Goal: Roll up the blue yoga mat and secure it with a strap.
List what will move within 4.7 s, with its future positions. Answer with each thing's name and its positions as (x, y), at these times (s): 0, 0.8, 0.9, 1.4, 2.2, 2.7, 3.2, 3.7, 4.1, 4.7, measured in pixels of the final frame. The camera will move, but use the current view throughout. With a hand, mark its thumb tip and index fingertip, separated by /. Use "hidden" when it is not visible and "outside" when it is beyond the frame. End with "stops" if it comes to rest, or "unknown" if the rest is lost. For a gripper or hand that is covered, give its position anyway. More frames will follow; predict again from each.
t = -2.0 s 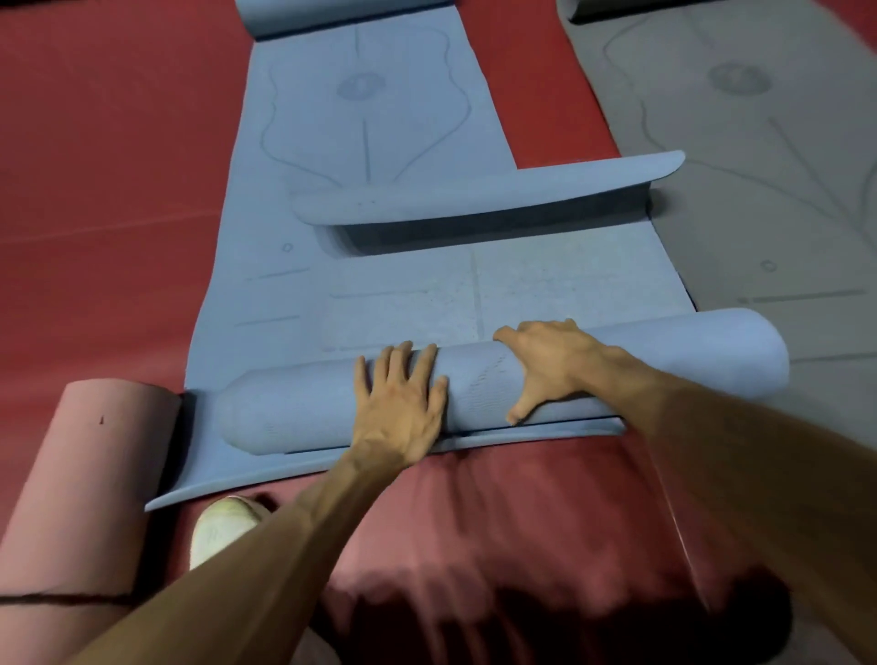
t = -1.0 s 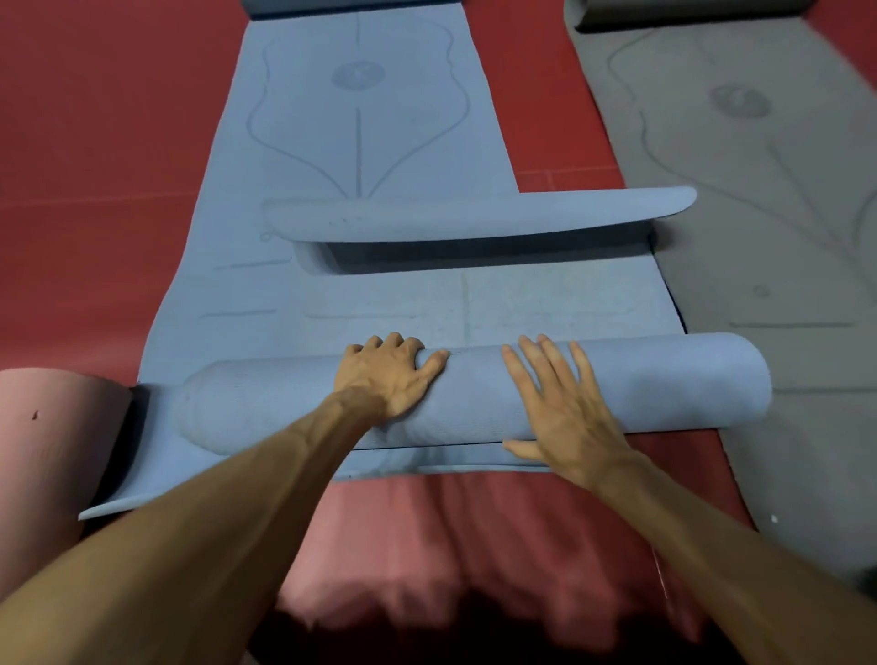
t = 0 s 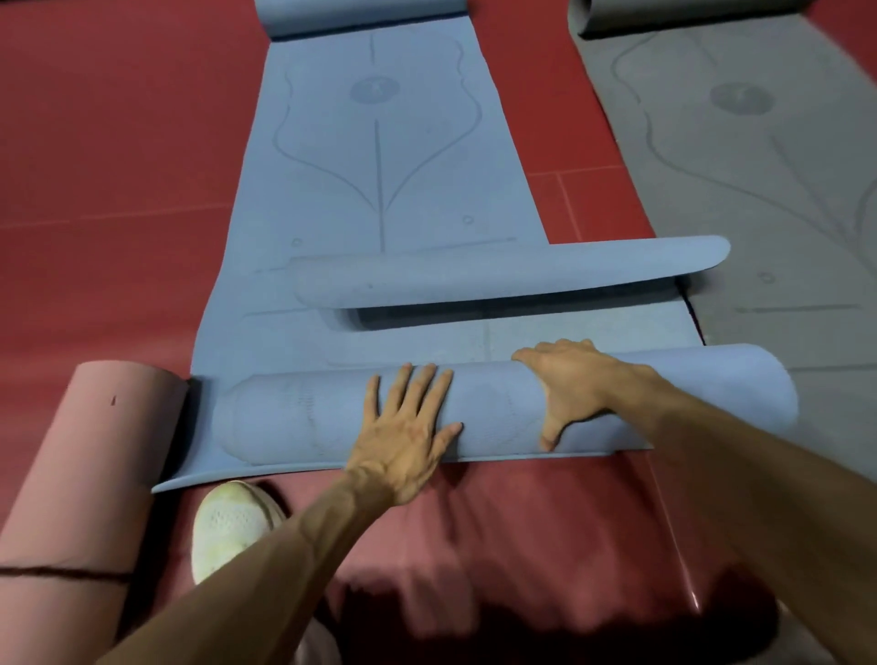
light blue yoga mat: (499, 403) (493, 368) (492, 363) (491, 355) (493, 397) (494, 369) (494, 361) (499, 419) (493, 403) (493, 375)
left hand: (453, 424)/(435, 388) (459, 336)/(449, 329) (458, 327)/(451, 328) (449, 332)/(435, 318) (454, 380)/(433, 349) (449, 323)/(432, 302) (448, 330)/(423, 300) (450, 401)/(431, 359) (455, 357)/(431, 332) (442, 313)/(435, 316)
right hand: (538, 447)/(514, 365) (522, 410)/(529, 340) (544, 429)/(531, 335) (557, 398)/(524, 319) (529, 445)/(522, 346) (538, 462)/(533, 348) (534, 413)/(525, 326) (543, 469)/(523, 372) (541, 431)/(546, 368) (540, 450)/(546, 341)

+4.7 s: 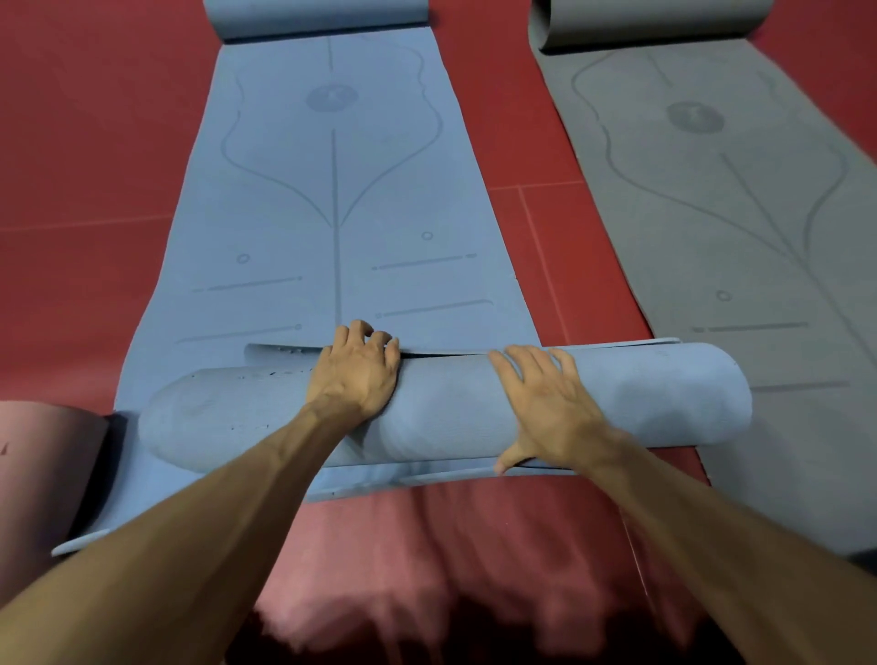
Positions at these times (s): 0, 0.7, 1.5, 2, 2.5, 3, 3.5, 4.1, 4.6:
light blue yoga mat: (449, 404) (459, 422) (459, 436) (453, 441) (456, 455) (497, 407) outside outside outside
left hand: (394, 339)/(388, 340) (413, 371)/(392, 357) (446, 398)/(411, 385) (438, 498)/(423, 388) (441, 518)/(427, 405) (485, 487)/(475, 342) outside outside outside
right hand: (499, 486)/(505, 366) (489, 496)/(507, 392) (483, 506)/(491, 392) (497, 501)/(490, 359) (500, 524)/(496, 392) (565, 477)/(547, 325) outside outside outside

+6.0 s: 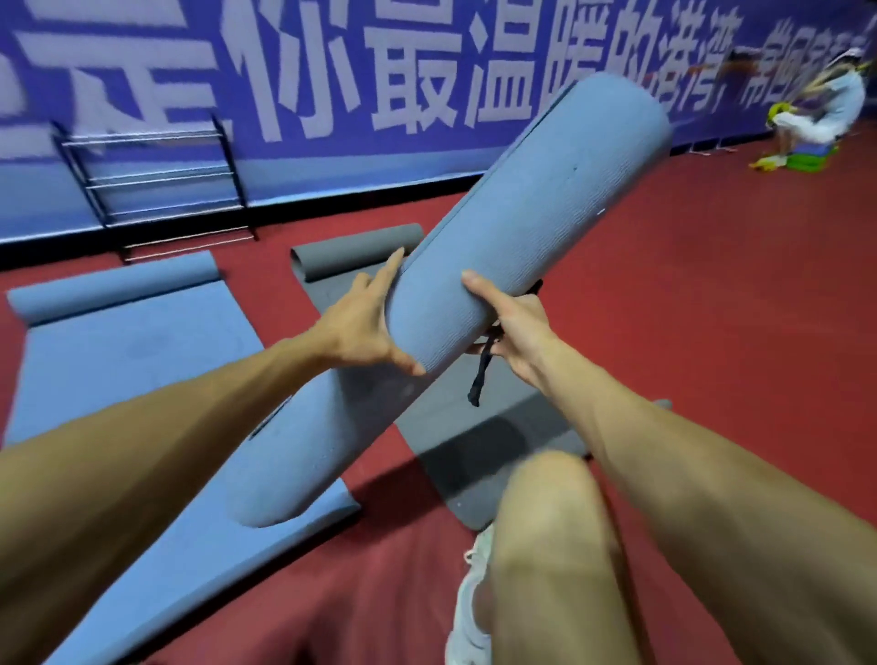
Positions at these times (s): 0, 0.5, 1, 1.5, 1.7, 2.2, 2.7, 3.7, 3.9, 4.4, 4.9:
light blue yoga mat: (441, 299) (260, 410) (247, 453) (180, 491) (175, 490) (164, 496) (169, 488) (191, 477) (191, 477) (200, 474) (207, 485)
black elastic strap loop: (486, 357) (301, 436) (322, 483) (334, 441) (254, 403) (15, 304) outside outside outside (80, 344) (102, 411)
left hand: (433, 374)/(405, 251) (237, 369)/(195, 342) (227, 355)/(144, 319) (165, 353)/(75, 278) (149, 367)/(82, 295) (163, 368)/(83, 288) (189, 362)/(91, 260) outside/(48, 302) outside/(46, 291) (85, 349)/(125, 282) (106, 337)/(143, 300)
right hand: (459, 283)/(469, 285) (236, 413)/(288, 352) (244, 480)/(284, 397) (300, 397)/(277, 382) (312, 327)/(294, 333) (117, 262)/(58, 208) (93, 251)/(27, 250) (190, 193)/(88, 119) (187, 141)/(117, 83) (263, 164)/(224, 217) (230, 339)/(230, 289)

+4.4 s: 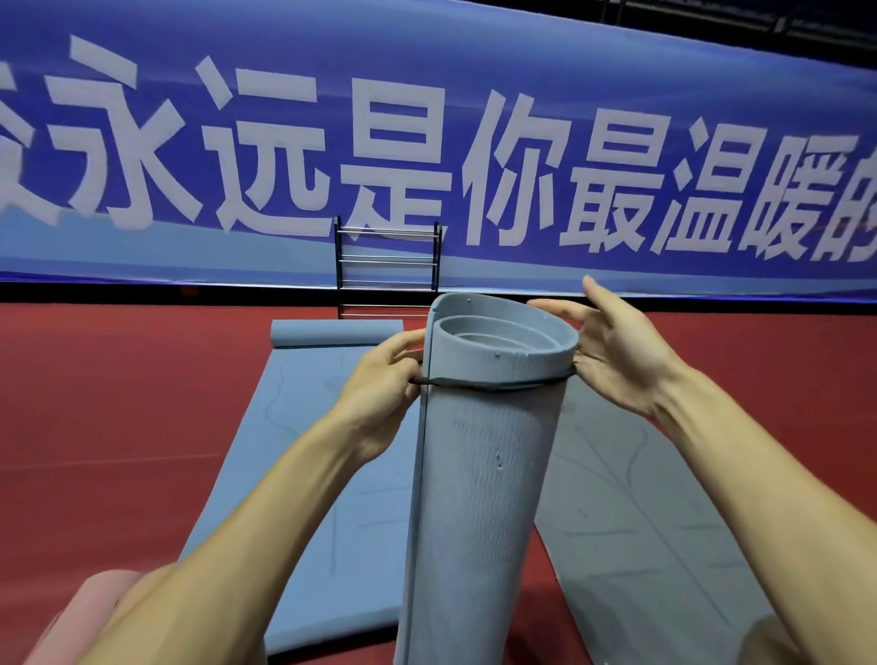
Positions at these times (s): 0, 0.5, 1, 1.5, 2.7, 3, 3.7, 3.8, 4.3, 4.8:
light blue yoga mat: (480, 507) (474, 520) (486, 547) (474, 549) (481, 553) (476, 580) (484, 587) (489, 585) (482, 553) (472, 562)
black elastic strap loop: (491, 385) (487, 435) (503, 495) (489, 528) (478, 609) (478, 609) (486, 601) (493, 594) (488, 558) (477, 594)
left hand: (413, 383)/(449, 343) (421, 378)/(455, 358) (478, 409)/(458, 354) (474, 488)/(446, 407) (471, 305)/(469, 339) (459, 351)/(465, 372) (412, 338)/(443, 356) (426, 391)/(418, 396) (491, 520)/(453, 470) (459, 586)/(438, 485)
right hand: (575, 281)/(522, 311) (523, 405)/(512, 364) (541, 459)/(512, 404) (507, 493)/(502, 419) (500, 286)/(496, 309) (497, 334)/(484, 368) (475, 485)/(523, 415) (500, 480)/(528, 415) (485, 534)/(524, 456) (490, 588)/(498, 500)

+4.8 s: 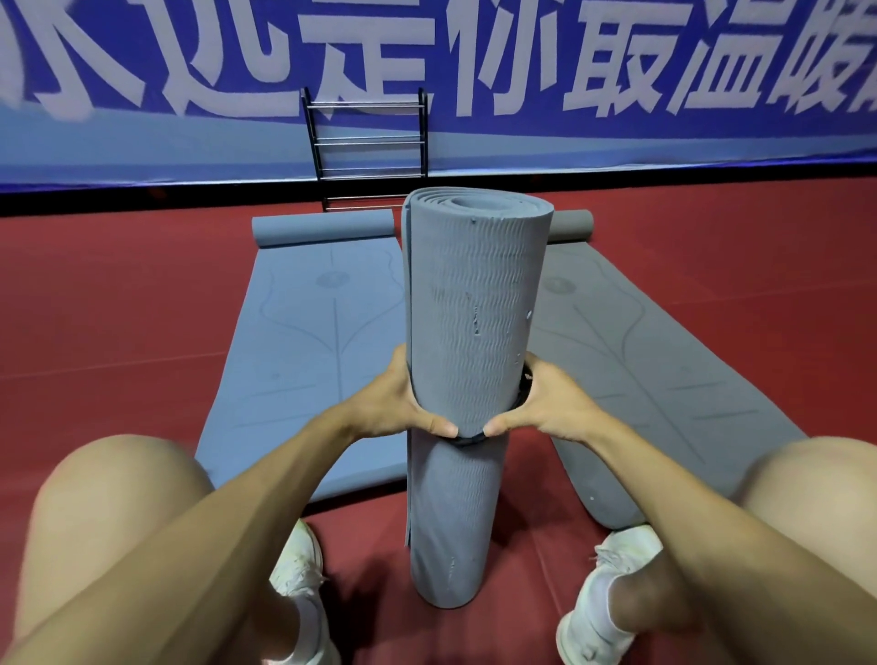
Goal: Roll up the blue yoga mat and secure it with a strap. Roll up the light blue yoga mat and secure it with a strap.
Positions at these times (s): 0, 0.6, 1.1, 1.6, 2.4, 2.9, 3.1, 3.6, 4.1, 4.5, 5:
light blue yoga mat: (463, 411) (482, 240) (264, 243) outside outside (149, 461) stops
light blue yoga mat: (336, 350) (336, 350) (336, 350) (336, 350) (336, 350) (336, 350) (336, 350) (336, 350) (336, 350) (305, 339) (319, 349)
black elastic strap loop: (469, 437) (493, 265) (293, 212) (6, 471) (22, 649) outside stops
left hand: (453, 436)/(430, 350) (492, 239)/(448, 170) (295, 187)/(226, 137) outside (0, 617)/outside (79, 482)/(72, 482) (186, 389)/(190, 384) (386, 346)/(387, 350) (339, 469)/(342, 456) (312, 500)/(317, 495) (345, 493)/(340, 503)
right hand: (484, 436)/(491, 361) (513, 257)/(526, 213) (310, 178)/(312, 210) (13, 441)/(33, 464) (65, 572)/(60, 568) (148, 456)/(159, 460) (241, 366)/(247, 371) (437, 356)/(438, 363) (395, 469)/(399, 458) (413, 474)/(414, 477) (441, 468)/(447, 471)

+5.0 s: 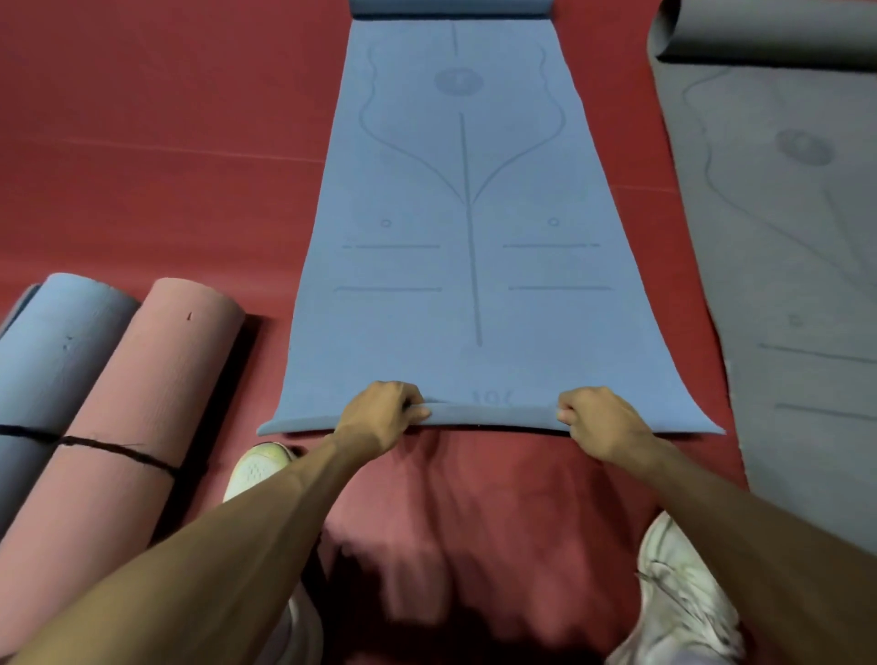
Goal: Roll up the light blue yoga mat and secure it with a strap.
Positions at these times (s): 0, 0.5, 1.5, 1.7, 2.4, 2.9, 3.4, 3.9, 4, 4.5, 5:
light blue yoga mat: (469, 208) (464, 220) (464, 236) (463, 232) (463, 233) (463, 239) (463, 234) stops
left hand: (425, 406)/(416, 415) (408, 399)/(415, 392) (424, 448)/(435, 443) (424, 442)/(428, 452) (421, 431)/(433, 419) (429, 450)/(425, 435) (438, 420)/(443, 411) (431, 426)/(430, 395) (431, 418)/(431, 391) (423, 387)/(425, 383) (436, 374)/(443, 372)
right hand: (564, 409)/(577, 423) (532, 412)/(516, 397) (502, 452)/(506, 436) (503, 445)/(505, 441) (501, 439)/(513, 432) (499, 432)/(510, 427) (510, 446)/(509, 425) (504, 395)/(501, 396) (505, 394)/(497, 390) (500, 421)/(504, 389) (498, 372)/(490, 369)

